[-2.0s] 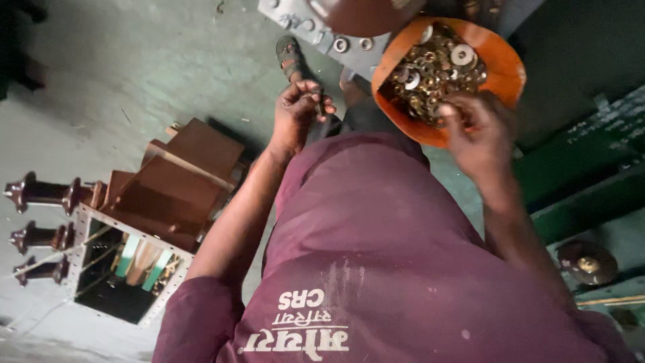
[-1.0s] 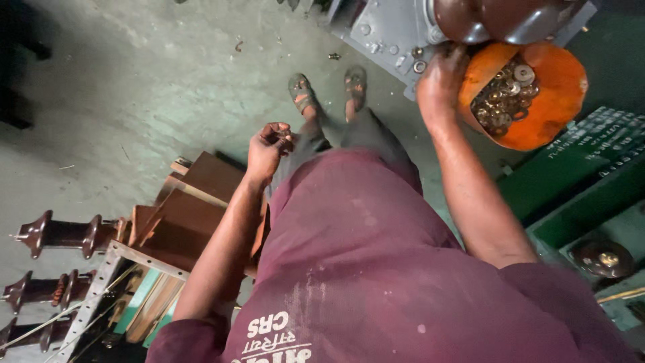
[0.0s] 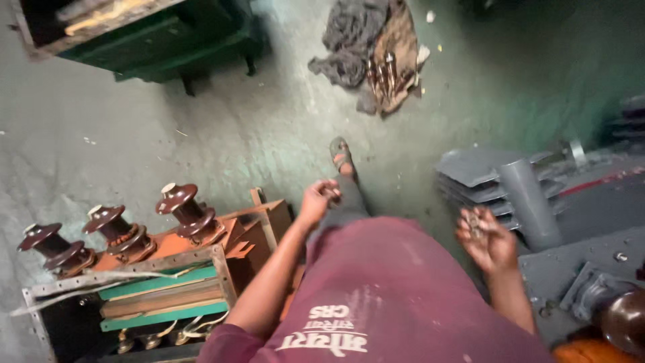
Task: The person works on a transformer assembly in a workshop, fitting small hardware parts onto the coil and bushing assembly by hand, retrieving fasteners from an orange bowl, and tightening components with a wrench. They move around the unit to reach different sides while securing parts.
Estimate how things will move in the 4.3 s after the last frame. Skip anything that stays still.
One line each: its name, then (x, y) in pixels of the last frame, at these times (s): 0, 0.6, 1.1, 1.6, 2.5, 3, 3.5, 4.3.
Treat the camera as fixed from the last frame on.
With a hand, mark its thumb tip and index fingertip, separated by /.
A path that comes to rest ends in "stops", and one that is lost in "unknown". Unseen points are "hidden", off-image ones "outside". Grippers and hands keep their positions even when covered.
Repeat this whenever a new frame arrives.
handful of small bolts and fasteners: (329, 192) (244, 129) (217, 83) outside outside outside outside outside
handful of metal nuts and washers: (474, 224) (379, 142) (374, 88) outside outside outside outside outside
left hand: (336, 190)/(336, 185) (254, 133)/(252, 126) (229, 90)/(220, 79) outside outside outside outside outside
right hand: (485, 227)/(479, 213) (371, 131)/(368, 137) (365, 81)/(362, 90) outside outside outside outside outside

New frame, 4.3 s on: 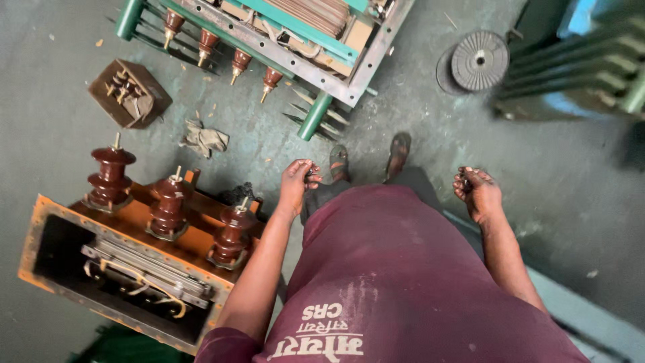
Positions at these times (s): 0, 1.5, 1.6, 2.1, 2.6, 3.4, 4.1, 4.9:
handful of small bolts and fasteners: (311, 173) (355, 92) (355, 76) (383, 34) (380, 33) (380, 50) stops
handful of metal nuts and washers: (464, 183) (461, 34) (450, 29) (402, 21) (398, 23) (383, 29) (377, 22) (390, 28)
left hand: (306, 163)/(312, 165) (352, 81)/(360, 86) (359, 64)/(364, 69) (389, 31)/(382, 22) (390, 27)/(371, 12) (376, 46)/(378, 44) (380, 43)/(378, 41) (381, 39)/(381, 38)
right hand: (469, 169)/(462, 170) (456, 30)/(453, 28) (446, 22)/(445, 19) (393, 21)/(391, 29) (384, 21)/(383, 29) (380, 29)/(372, 29) (371, 20)/(362, 21) (370, 28)/(358, 33)

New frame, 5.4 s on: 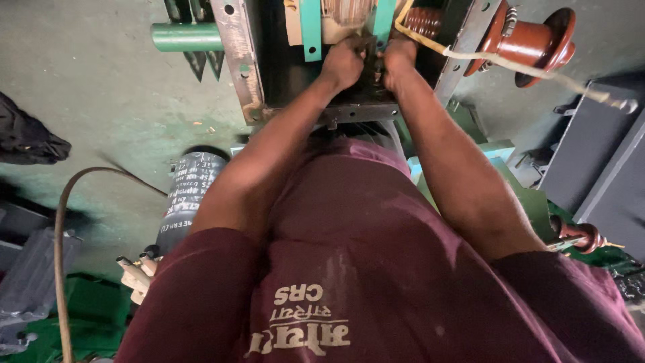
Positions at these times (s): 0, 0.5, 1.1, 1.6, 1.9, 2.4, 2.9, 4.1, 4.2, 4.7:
handful of small bolts and fasteners: (363, 52) (358, 55) (355, 53) (355, 54) (354, 56) (353, 55) (354, 54) (373, 57) stops
left hand: (369, 47)/(378, 29) (363, 46)/(361, 43) (360, 52)/(362, 44) (361, 47)/(361, 45) (359, 54)/(360, 52) (362, 53)/(361, 48) (358, 56)/(363, 45) (380, 51)/(373, 48) (381, 51)/(375, 44) (375, 61)/(384, 45)
right hand: (387, 28)/(372, 21) (371, 32)/(362, 32) (381, 32)/(373, 22) (375, 40)/(375, 30) (376, 48)/(375, 56) (377, 43)/(381, 34) (376, 44)/(360, 23) (380, 53)/(373, 35) (389, 41)/(378, 36) (387, 44)/(383, 40)

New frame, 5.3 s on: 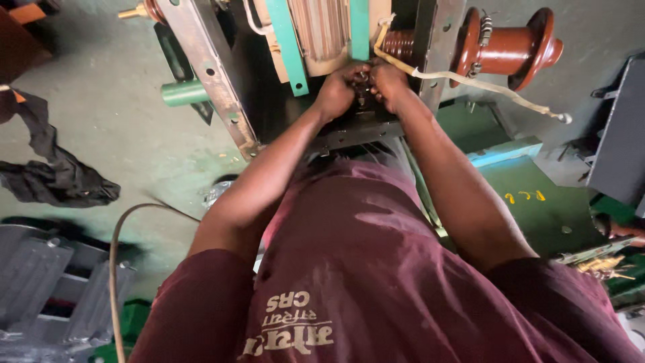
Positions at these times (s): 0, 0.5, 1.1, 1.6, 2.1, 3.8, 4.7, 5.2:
handful of small bolts and fasteners: (360, 81) (350, 89) (333, 80) (325, 70) (323, 61) (341, 64) (344, 71) (351, 62)
left hand: (356, 87)/(379, 59) (358, 85)/(378, 52) (351, 55)/(357, 60) (343, 49)/(349, 51) (337, 39)/(348, 47) (354, 32)/(364, 39) (362, 39)/(369, 46) (374, 46)/(380, 42)
right hand: (365, 64)/(357, 61) (364, 96)/(365, 80) (415, 187)/(413, 181) (444, 211)/(446, 204) (474, 278)/(475, 282) unknown

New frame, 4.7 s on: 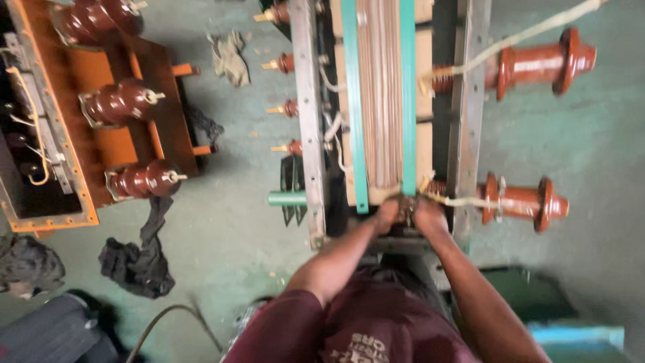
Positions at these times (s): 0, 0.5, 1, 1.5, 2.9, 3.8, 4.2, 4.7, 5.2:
handful of small bolts and fasteners: (403, 209) (408, 205) (404, 206) (406, 205) (408, 210) (408, 205) (412, 204) stops
left hand: (417, 191)/(421, 196) (425, 198)/(429, 196) (419, 199)/(423, 198) (413, 205)/(407, 197) (416, 198)/(422, 200) (408, 183)/(420, 196) (412, 181)/(420, 196) (416, 180)/(426, 197) (416, 182)/(427, 196)
right hand: (414, 200)/(414, 198) (407, 200)/(416, 199) (401, 196)/(397, 204) (405, 196)/(399, 201) (412, 208)/(409, 206) (407, 203)/(423, 195) (410, 202)/(426, 197) (417, 194)/(430, 201) (416, 203)/(433, 201)

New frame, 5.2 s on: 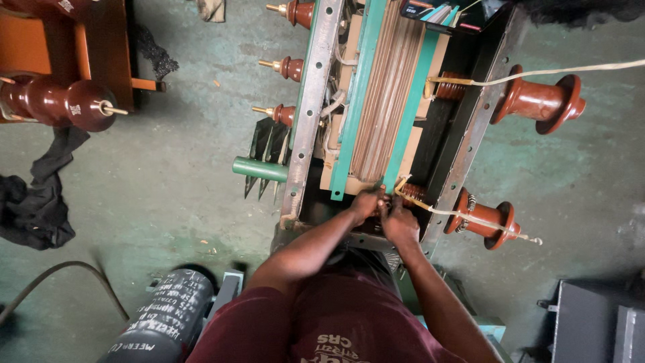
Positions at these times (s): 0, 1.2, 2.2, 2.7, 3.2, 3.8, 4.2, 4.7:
handful of small bolts and fasteners: (381, 204) (380, 202) (380, 203) (380, 203) (378, 204) (375, 204) (367, 207) hidden
left hand: (387, 182)/(393, 197) (387, 181)/(392, 197) (387, 187)/(391, 198) (389, 198)/(391, 199) (387, 198)/(381, 200) (382, 202)/(371, 207) (367, 194)/(367, 201) (367, 198)/(359, 202)
right hand: (382, 202)/(396, 202) (374, 211)/(389, 205) (381, 203)/(391, 202) (388, 180)/(378, 192) (385, 181)/(381, 190) (389, 177)/(387, 188) (379, 185)/(374, 188) (376, 193)/(369, 199)

